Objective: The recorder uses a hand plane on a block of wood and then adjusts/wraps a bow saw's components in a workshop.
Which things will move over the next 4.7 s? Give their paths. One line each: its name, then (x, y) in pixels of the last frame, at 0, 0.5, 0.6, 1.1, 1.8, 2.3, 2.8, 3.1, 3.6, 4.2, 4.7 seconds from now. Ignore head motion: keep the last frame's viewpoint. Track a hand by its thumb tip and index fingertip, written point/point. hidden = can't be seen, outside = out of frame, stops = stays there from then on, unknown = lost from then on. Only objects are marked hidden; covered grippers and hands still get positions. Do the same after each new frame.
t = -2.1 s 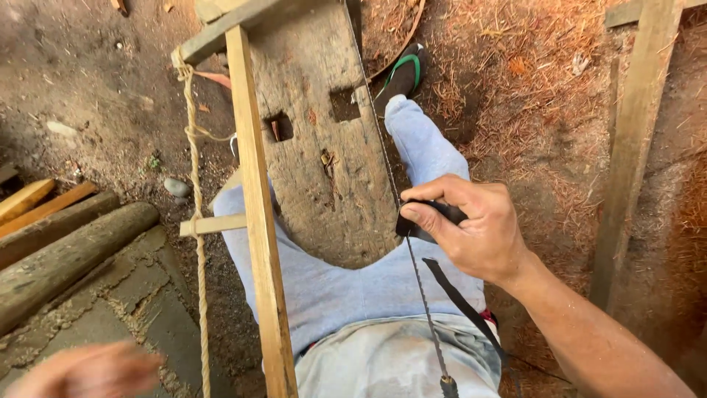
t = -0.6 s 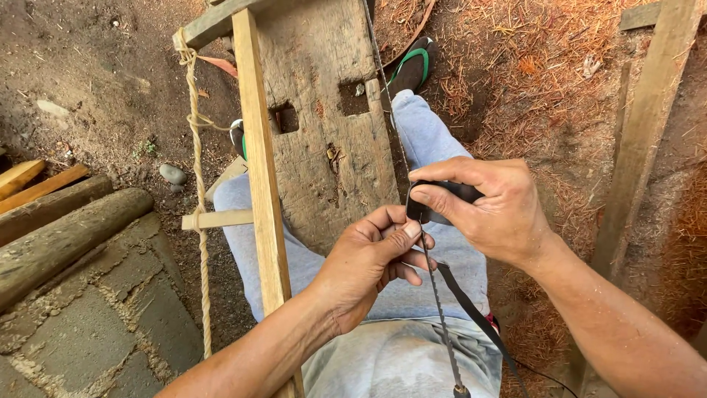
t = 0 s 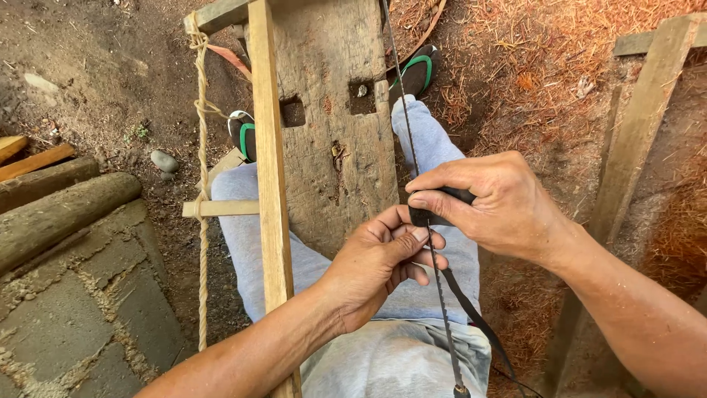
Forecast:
flat black metal blade tool: (439, 203) (440, 202) (440, 201) (436, 201) (424, 203) (407, 212) (419, 201) (444, 186) (459, 185) (448, 187) (442, 191)
left hand: (423, 229)/(431, 225) (420, 225)/(429, 229) (420, 226)/(429, 229) (419, 225)/(428, 227) (423, 237)/(441, 251) (423, 235)/(436, 254) (420, 241)/(443, 246) (408, 227)/(429, 226) (416, 221)/(427, 234) (410, 208)/(419, 215) (411, 208)/(421, 213)
right hand: (420, 199)/(415, 186) (422, 196)/(417, 182) (422, 196)/(416, 182) (417, 194)/(413, 183) (402, 203)/(400, 191) (386, 210)/(394, 201) (396, 213)/(393, 200) (420, 183)/(417, 168) (435, 180)/(434, 168) (428, 183)/(431, 171) (422, 186)/(423, 178)

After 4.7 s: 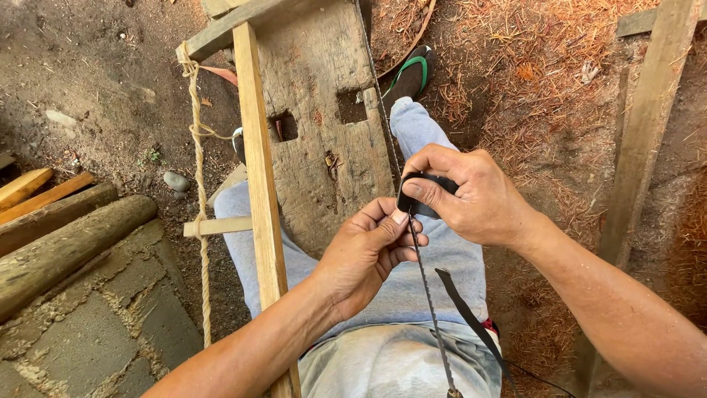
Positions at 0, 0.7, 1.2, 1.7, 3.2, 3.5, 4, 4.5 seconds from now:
flat black metal blade tool: (428, 191) (424, 193) (436, 178) (433, 177) (414, 170) (405, 171) (405, 167) (410, 165)
left hand: (400, 210)/(410, 214) (402, 206)/(408, 208) (401, 207)/(414, 211) (402, 205)/(414, 211) (397, 196)/(404, 201) (395, 198)/(404, 203) (393, 197)/(407, 196) (389, 194)/(405, 195)
right hand: (406, 188)/(408, 179) (412, 180)/(416, 178) (412, 176)/(418, 167) (412, 173)/(417, 165) (392, 172)/(388, 158) (384, 176)/(380, 162) (385, 174)/(379, 160) (388, 170)/(381, 157)

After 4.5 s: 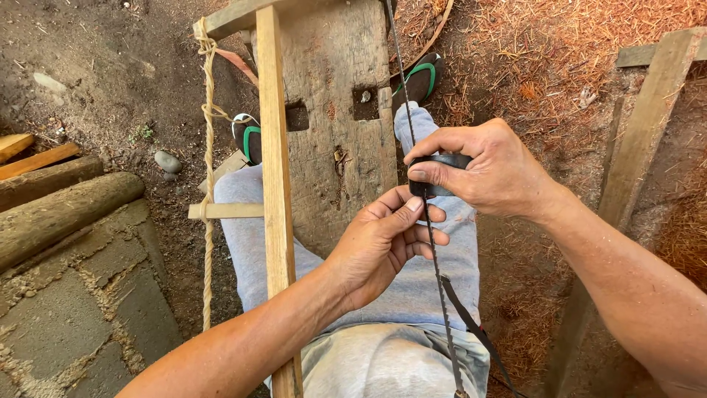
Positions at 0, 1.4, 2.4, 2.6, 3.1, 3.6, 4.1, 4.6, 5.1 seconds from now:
flat black metal blade tool: (439, 170) (422, 173) (405, 193) (416, 146) (460, 154) (453, 158) (453, 156) (447, 158) (443, 160)
left hand: (413, 196)/(427, 199) (414, 205)/(437, 213) (418, 212)/(434, 223) (410, 216)/(429, 225) (410, 199)/(426, 208) (413, 197)/(428, 207) (415, 194)/(433, 202) (413, 178)/(423, 185) (410, 175)/(416, 184)
right hand: (417, 173)/(409, 159) (403, 180)/(400, 166) (392, 194)/(389, 184) (399, 164)/(398, 151) (440, 157)/(436, 143) (430, 156)/(431, 142) (429, 154)/(429, 141) (425, 157)/(425, 146) (424, 156)/(424, 147)

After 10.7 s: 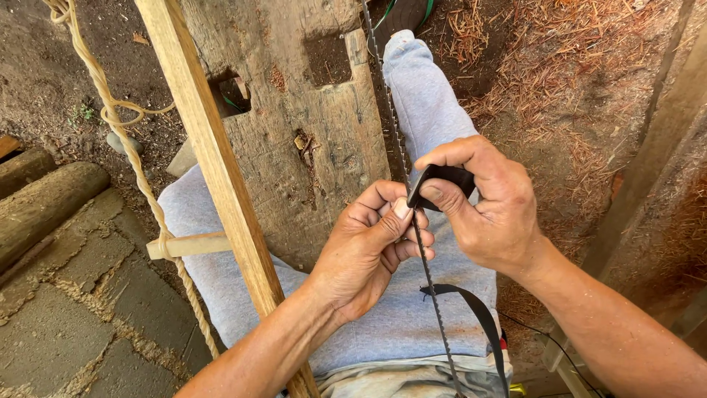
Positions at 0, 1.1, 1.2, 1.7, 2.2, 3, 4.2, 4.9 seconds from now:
flat black metal blade tool: (441, 184) (465, 163) (460, 163) (453, 164) (429, 176) (386, 187) (377, 190) (375, 191)
left hand: (402, 203)/(411, 200) (407, 202)/(417, 200) (407, 202)/(416, 200) (400, 193)/(415, 193) (399, 190)/(415, 196) (398, 199)/(412, 196) (404, 202)/(431, 227) (399, 202)/(422, 198)
right hand: (421, 185)/(428, 168) (442, 166)/(454, 140) (440, 167)/(451, 140) (430, 166)/(439, 136) (412, 177)/(401, 142) (388, 178)/(373, 149) (388, 185)/(358, 159) (377, 186)/(360, 158)

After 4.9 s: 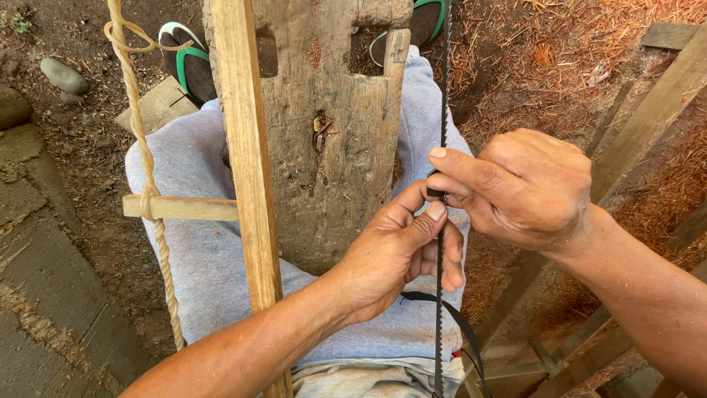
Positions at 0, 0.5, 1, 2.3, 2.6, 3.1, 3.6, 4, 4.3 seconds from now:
wooden bow saw: (256, 207) (256, 206) (255, 206) (275, 209) stops
flat black metal blade tool: (435, 188) (431, 189) (426, 193) (491, 174) (496, 167) (491, 163) (487, 165) (485, 167) (481, 167)
left hand: (438, 203)/(460, 203) (438, 201)/(456, 214) (438, 201)/(449, 213) (430, 200)/(442, 209) (434, 200)/(444, 209) (437, 197)/(446, 206) (432, 183)/(444, 188) stops
right hand: (430, 184)/(436, 154) (445, 187)/(429, 154) (435, 193)/(415, 161) (463, 168)/(483, 141) (464, 164)/(484, 134) (458, 165)/(479, 131) (455, 167)/(473, 132) stops

